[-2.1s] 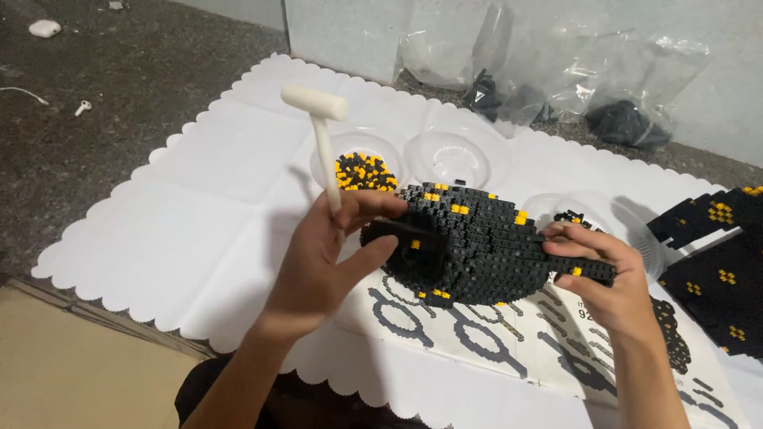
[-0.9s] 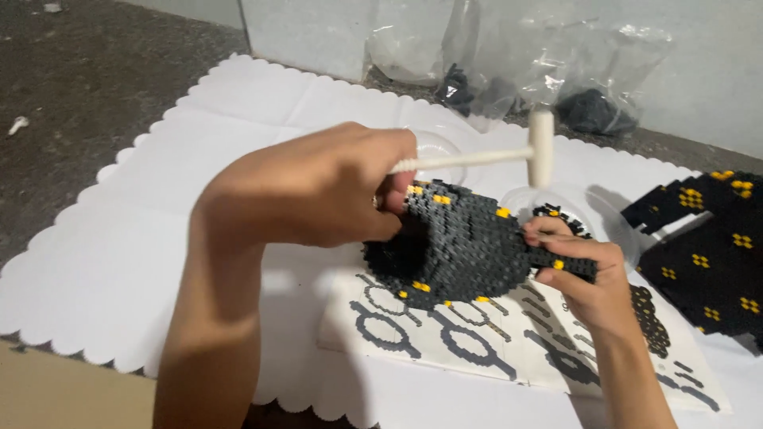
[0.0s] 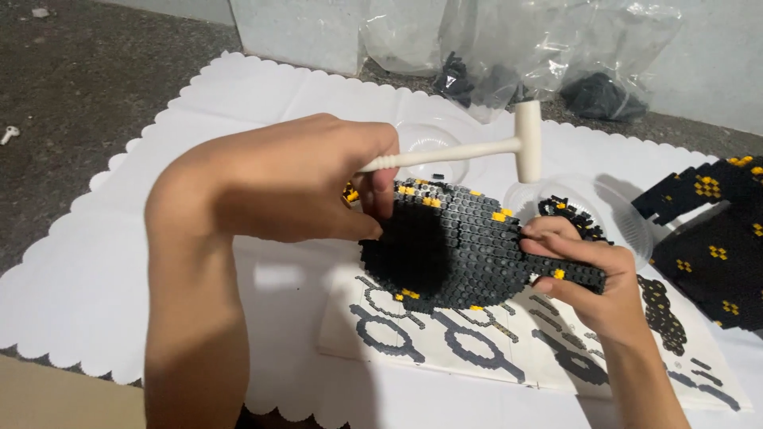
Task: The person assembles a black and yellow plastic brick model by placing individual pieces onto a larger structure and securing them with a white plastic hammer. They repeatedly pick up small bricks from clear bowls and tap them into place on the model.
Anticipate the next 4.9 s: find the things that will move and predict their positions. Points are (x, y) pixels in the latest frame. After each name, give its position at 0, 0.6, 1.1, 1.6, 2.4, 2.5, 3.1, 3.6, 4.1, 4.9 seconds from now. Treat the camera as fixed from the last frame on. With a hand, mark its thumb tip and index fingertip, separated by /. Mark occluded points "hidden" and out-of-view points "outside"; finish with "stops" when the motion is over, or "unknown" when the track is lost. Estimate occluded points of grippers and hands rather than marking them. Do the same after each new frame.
white plastic hammer: (459, 153) (486, 195) (493, 182) (420, 141) (416, 141) (414, 142) (250, 71) (158, 249) (216, 278) (221, 297)
black and yellow brick model with two arms: (445, 245) (452, 259) (455, 256) (445, 241) (450, 242) (450, 241) (441, 247) (452, 257) (463, 259) (458, 252)
left hand: (356, 224)/(372, 216) (387, 274)/(395, 240) (401, 245)/(390, 228) (364, 212)/(363, 209) (367, 209)/(354, 202) (363, 206)/(346, 197) (301, 108)/(276, 123) (323, 253)/(266, 278) (316, 238)/(283, 262) (311, 249)/(276, 274)
right hand: (533, 286)/(541, 239) (550, 292)/(564, 258) (556, 288)/(569, 253) (527, 285)/(539, 224) (576, 307)/(549, 239) (586, 307)/(548, 244) (577, 290)/(555, 239) (560, 300)/(556, 235) (603, 295)/(582, 262) (599, 269)/(574, 241)

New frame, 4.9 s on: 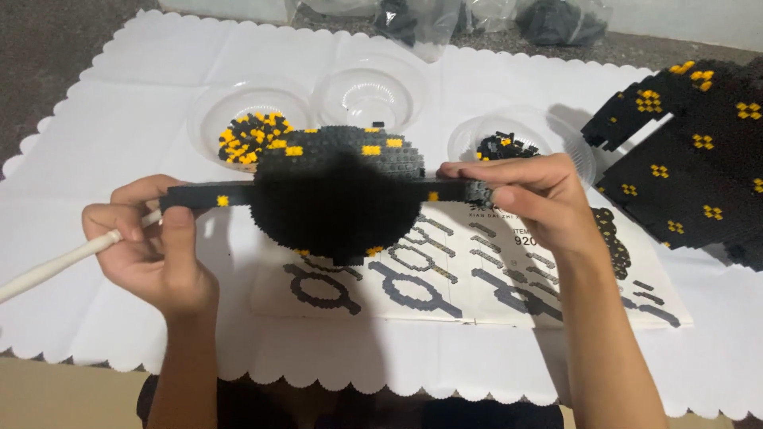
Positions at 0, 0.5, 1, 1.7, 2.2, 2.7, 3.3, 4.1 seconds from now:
white plastic hammer: (57, 265) (59, 274) (78, 285) (90, 283) (91, 282) (89, 283) (88, 282) (82, 274)
left hand: (173, 206)/(139, 236) (181, 214)/(140, 242) (180, 217)/(144, 246) (200, 221)/(159, 250) (202, 221)/(163, 249) (204, 222)/(165, 251) (204, 221)/(165, 251) (208, 215)/(165, 247)
right hand: (491, 196)/(468, 169) (495, 189)/(472, 167) (491, 187)/(470, 162) (491, 186)/(469, 164) (496, 188)/(469, 168) (497, 189)/(469, 166) (503, 192)/(468, 164) (512, 166)/(483, 148)

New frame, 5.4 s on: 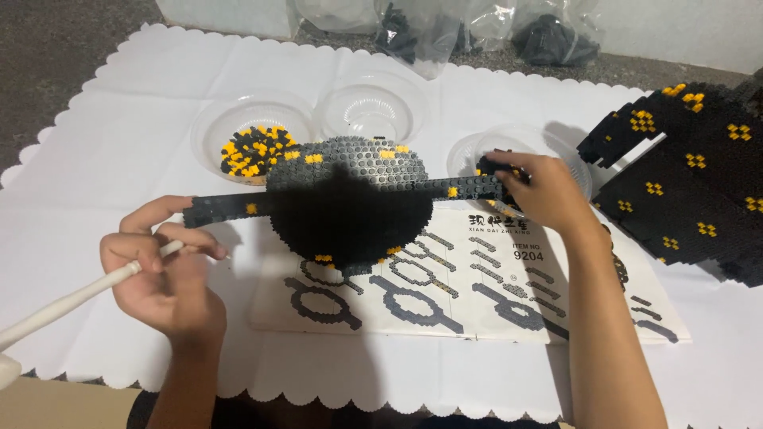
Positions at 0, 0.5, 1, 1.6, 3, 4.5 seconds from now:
white plastic hammer: (74, 300) (159, 238) (191, 254) stops
black and yellow brick model with two arms: (349, 203) (349, 203) (349, 203) (349, 203) (338, 177) (338, 182)
small black brick: hidden hidden (529, 153) (518, 190) (497, 183) (498, 188)
left hand: (187, 245)/(158, 264) (158, 246)/(142, 285) (133, 255)/(109, 228) (459, 248)/(465, 222) (423, 190)/(452, 187) (421, 196)/(447, 196)
right hand: (505, 176)/(485, 159) (511, 178)/(495, 160) (540, 148)/(543, 124) (523, 199)/(541, 168) (499, 194)/(525, 178) (507, 190)/(532, 174)

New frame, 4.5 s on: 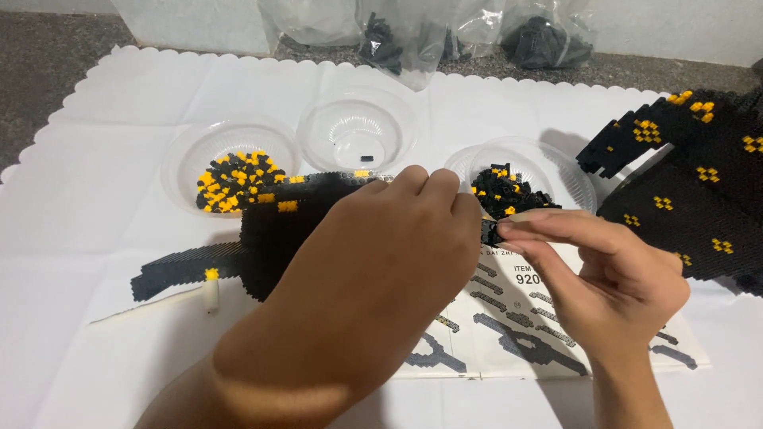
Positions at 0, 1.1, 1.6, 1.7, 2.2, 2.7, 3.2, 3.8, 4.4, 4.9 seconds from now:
white plastic hammer: (161, 303) (161, 303) (161, 303) (161, 303) (378, 335) (483, 267) (472, 270) (471, 277) (539, 313) (504, 305)
black and yellow brick model with two arms: (315, 235) (318, 235) (334, 266) (333, 269) (330, 271) (343, 260) stops
left hand: (410, 247)/(439, 246) (402, 243)/(439, 247) (145, 360)/(108, 311) (138, 356)/(119, 316) outside/(324, 369) (385, 378)/(450, 303) (380, 369)/(449, 297) (354, 387)/(438, 304) (411, 403)/(501, 344) (411, 399)/(492, 331)
right hand: (508, 236)/(535, 219) (469, 252)/(488, 209) (480, 259)/(481, 228) (482, 261)/(481, 232) (478, 260)/(478, 229) (492, 264)/(485, 237) (499, 269)/(489, 232) (486, 276)/(491, 233) (480, 277)/(488, 234) (489, 270)/(488, 231)

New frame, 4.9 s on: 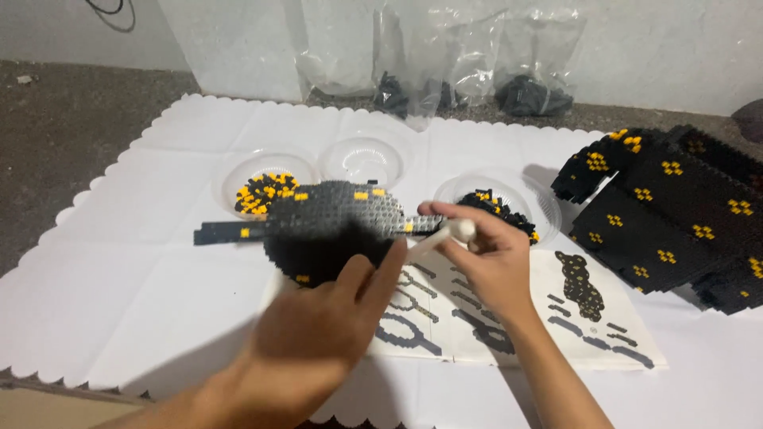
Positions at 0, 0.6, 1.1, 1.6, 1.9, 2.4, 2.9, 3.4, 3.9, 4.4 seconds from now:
white plastic hammer: (429, 243) (401, 224) (176, 279) (191, 278) stops
black and yellow brick model with two arms: (335, 230) (326, 234) (326, 234) (326, 234) (326, 234) (321, 226) stops
small black brick: hidden hidden hidden hidden hidden hidden (459, 214) (451, 220) (451, 221) (444, 219)
left hand: (363, 292)/(409, 243) (303, 342)/(375, 224) (154, 323)/(165, 290) (114, 270)/(109, 258) (378, 248)/(368, 200) (396, 214)/(417, 199) (411, 223)/(425, 202) (412, 228)/(422, 211) (412, 234)/(416, 223) (412, 231)/(418, 222)
right hand: (437, 238)/(433, 208) (454, 254)/(455, 214) (459, 241)/(438, 195) (462, 235)/(430, 223) (451, 230)/(451, 239) (439, 223)/(430, 211) (457, 222)/(470, 210) (450, 230)/(475, 210) (454, 232)/(481, 211) (446, 226)/(451, 221)

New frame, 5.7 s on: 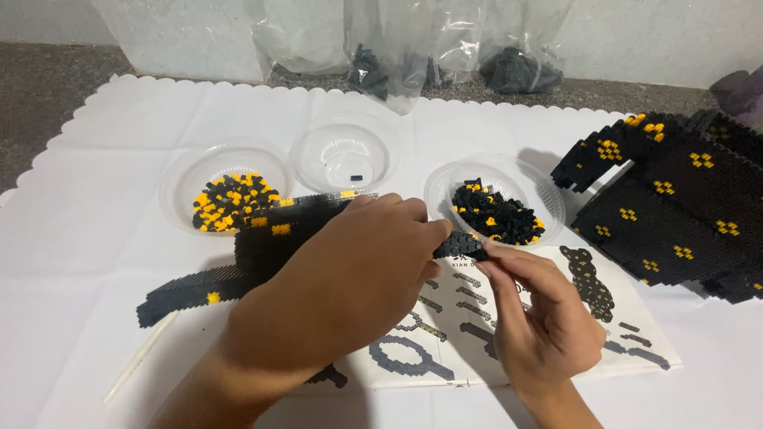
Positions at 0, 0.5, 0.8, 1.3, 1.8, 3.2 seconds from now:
small black brick: (480, 255) (482, 266) (482, 267) (483, 269) stops
left hand: (436, 265)/(435, 255) (408, 270)/(435, 260) (409, 275)/(435, 261) (405, 278)/(433, 265) (410, 284)/(432, 279) (416, 291)/(435, 274)
right hand: (482, 265)/(507, 260) (488, 278)/(525, 268) (488, 276)/(525, 270) (492, 279)/(531, 268) (488, 286)/(529, 267) (483, 291)/(525, 261)

